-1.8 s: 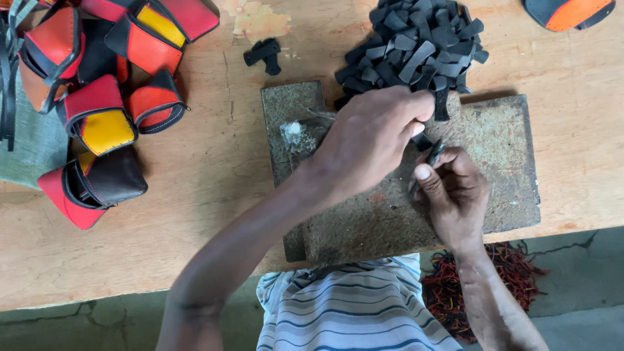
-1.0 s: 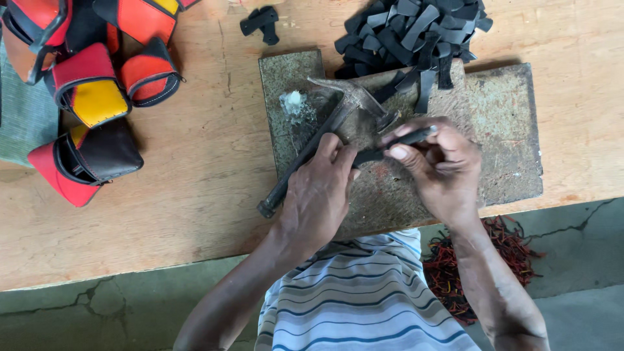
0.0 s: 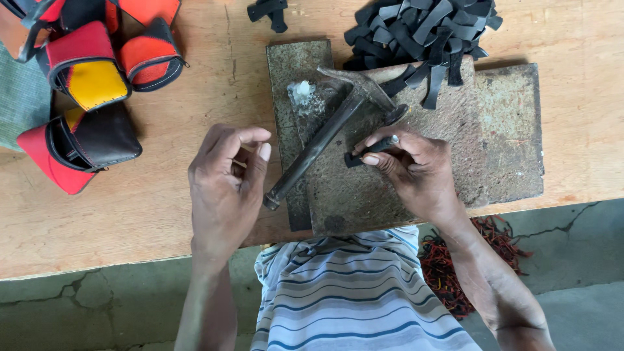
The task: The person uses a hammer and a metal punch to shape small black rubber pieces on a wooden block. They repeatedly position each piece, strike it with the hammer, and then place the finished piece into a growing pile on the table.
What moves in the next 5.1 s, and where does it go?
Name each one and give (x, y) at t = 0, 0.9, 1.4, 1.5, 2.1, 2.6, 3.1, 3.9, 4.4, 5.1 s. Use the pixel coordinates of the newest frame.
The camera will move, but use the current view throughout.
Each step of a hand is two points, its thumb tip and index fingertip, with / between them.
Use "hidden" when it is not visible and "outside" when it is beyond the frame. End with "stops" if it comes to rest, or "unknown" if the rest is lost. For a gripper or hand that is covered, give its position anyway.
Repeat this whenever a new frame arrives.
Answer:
metal hammer: (335, 121) (335, 121) (335, 121) (335, 121) (332, 116) (301, 137) (193, 100) (20, 122) (317, 158) (352, 105)
metal punch: (378, 146) (369, 146) (369, 147) (369, 147) (367, 148) (366, 147) (366, 145) (365, 151) (384, 144) (412, 133)
left hand: (267, 145)/(264, 135) (269, 138)/(266, 130) (282, 140)/(280, 134) (285, 142)/(280, 138) (328, 139)/(302, 124) (270, 173)/(282, 123) (240, 191)/(242, 155) (123, 193)/(76, 149) (245, 197)/(288, 148) (339, 124)/(342, 101)
right hand: (364, 157)/(367, 145) (365, 158)/(359, 146) (369, 159)/(359, 146) (369, 158)/(360, 146) (363, 161)/(356, 146) (362, 156)/(353, 143) (365, 154)/(357, 148) (367, 156)/(355, 150) (372, 156)/(352, 150) (388, 146)/(395, 138)

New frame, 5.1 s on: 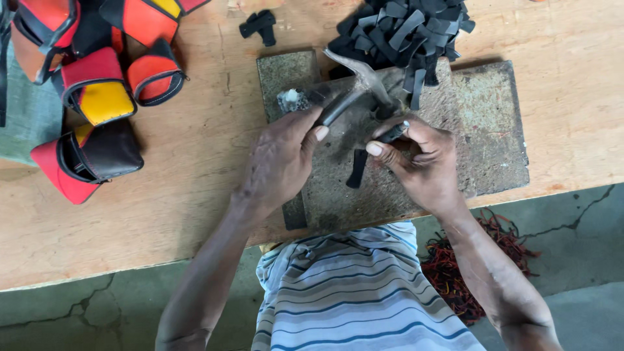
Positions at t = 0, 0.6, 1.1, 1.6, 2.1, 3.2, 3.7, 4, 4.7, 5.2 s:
metal hammer: (333, 111) (332, 117) (332, 117) (332, 117) (332, 117) (332, 117) (319, 103) (333, 125) (300, 62) (332, 111)
metal punch: (391, 135) (389, 139) (398, 125) (387, 139) (378, 147) (376, 147) (375, 142) (375, 140) (376, 133) (383, 144)
small black rubber piece: (357, 169) (355, 151) (354, 152) (354, 154) (353, 156) (345, 153) (345, 153) (345, 153) (345, 153) (354, 155)
left hand: (323, 129)/(324, 108) (352, 168)/(347, 159) (352, 168)/(350, 156) (354, 167)/(353, 153) (352, 166)/(352, 156) (324, 145)/(315, 123) (293, 131)/(298, 110) (273, 151)/(295, 110) (290, 98)/(285, 78) (351, 162)/(344, 150)
right hand: (369, 148)/(375, 140) (370, 145)/(380, 136) (382, 137)/(385, 126) (373, 147)/(376, 137) (374, 157)/(367, 145) (374, 154)/(364, 143) (364, 153)/(361, 145) (369, 148)/(362, 140) (364, 145)/(362, 137) (371, 155)/(371, 143)

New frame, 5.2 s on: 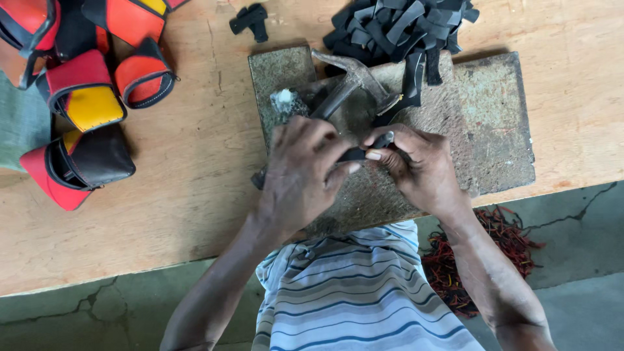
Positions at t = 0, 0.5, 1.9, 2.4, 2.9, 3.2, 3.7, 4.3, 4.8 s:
metal hammer: (327, 107) (327, 107) (327, 107) (319, 119) (330, 135) (330, 139) (331, 95) (320, 103) (320, 103)
metal punch: (381, 141) (408, 121) (385, 153) hidden hidden hidden (386, 142) (413, 121) (378, 139)
left hand: (348, 160)/(341, 148) (354, 171)/(351, 148) (308, 134)/(298, 118) (286, 148)/(300, 104) (301, 150)/(318, 112) (285, 156)/(288, 116) (323, 114)/(314, 91) (351, 166)/(354, 157) (338, 179)/(330, 147)
right hand: (369, 153)/(368, 141) (390, 131)/(395, 121) (383, 158)/(369, 148) (371, 155)/(367, 139) (371, 148)/(364, 146) (370, 150)/(363, 143) (372, 156)/(370, 141) (396, 128)/(399, 120) (358, 153)/(359, 141)

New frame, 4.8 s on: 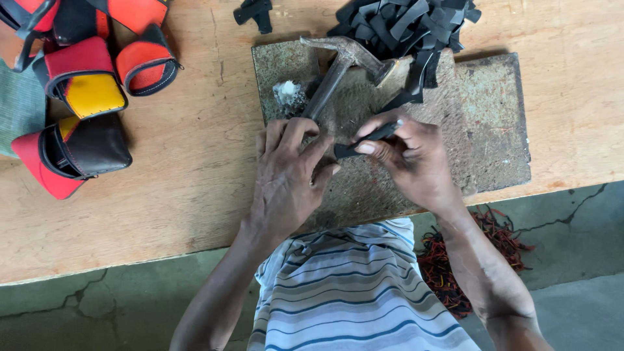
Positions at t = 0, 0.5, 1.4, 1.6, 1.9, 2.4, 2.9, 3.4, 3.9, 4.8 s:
metal hammer: (321, 96) (321, 96) (321, 96) (322, 95) (313, 87) (286, 134) (261, 128) (288, 139) (289, 124) (293, 67)
metal punch: (379, 134) (367, 138) (352, 142) (351, 144) (354, 140) (348, 141) (351, 136) (348, 141) (353, 140) (362, 137)
left hand: (338, 173)/(331, 140) (328, 174)/(329, 138) (308, 145)/(294, 116) (307, 136)/(292, 107) (306, 106)/(290, 102) (260, 160)/(271, 110) (243, 159)/(239, 107) (247, 162)/(266, 113) (252, 137)/(280, 81) (278, 106)/(274, 67)
right hand: (359, 147)/(360, 135) (350, 150)/(350, 139) (345, 155)/(342, 143) (346, 152)/(343, 143) (346, 151)/(346, 138) (351, 150)/(335, 138) (354, 149)/(339, 139) (349, 151)/(337, 140) (356, 149)/(341, 140) (348, 154)/(346, 143)

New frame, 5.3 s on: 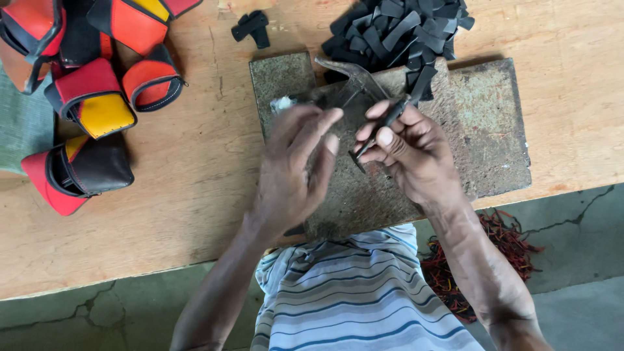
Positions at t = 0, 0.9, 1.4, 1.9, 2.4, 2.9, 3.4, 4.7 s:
metal punch: (385, 124) (383, 126) (371, 138) (420, 118) (447, 49) (473, 38) (474, 84) (430, 113)
small black rubber piece: (357, 161) (290, 71) (255, 22) stops
bunch of black rubber pieces: (400, 34) (400, 34) (400, 34) (400, 34) (419, 23) (420, 25) (419, 26) (417, 55)
left hand: (337, 139)/(338, 108) (350, 151)/(372, 144) (327, 51)/(338, 6) (366, 103)/(368, 42) (419, 47)/outside (418, 30)/outside (417, 115)/(456, 75) (365, 154)/(369, 150)
right hand: (382, 133)/(371, 111) (378, 139)/(376, 136) (365, 154)/(377, 146) (406, 131)/(416, 126) (436, 63)/(447, 47) (458, 50)/(463, 49) (466, 89)/(465, 92) (417, 123)/(417, 116)

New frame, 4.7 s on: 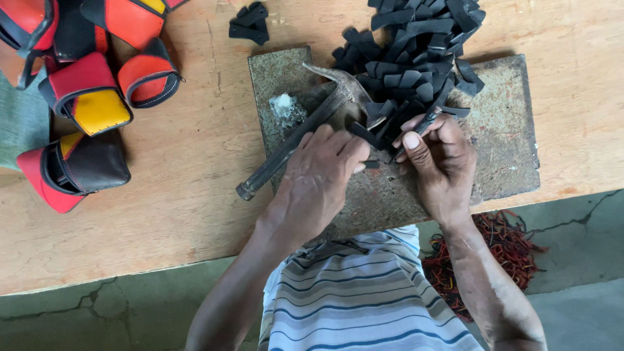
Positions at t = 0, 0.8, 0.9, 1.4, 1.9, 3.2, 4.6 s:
metal hammer: (311, 125) (311, 125) (311, 125) (311, 125) (311, 125) (309, 124) (260, 130)
metal punch: (421, 127) (395, 145) (379, 151) (356, 154) (349, 160) (349, 149) (337, 160)
small black rubber piece: (367, 164) (340, 162) (337, 164) (325, 171) stops
left hand: (355, 167)/(360, 162) (332, 179)/(325, 129) (333, 178)/(323, 127) (273, 197)/(265, 180) (190, 173)/(181, 159) (297, 147)/(276, 146) (236, 167)/(223, 138)
right hand: (408, 137)/(408, 129) (382, 153)/(392, 138) (365, 159)/(375, 144) (342, 164)/(348, 150) (337, 170)/(338, 158) (343, 161)/(337, 150) (342, 169)/(327, 159)

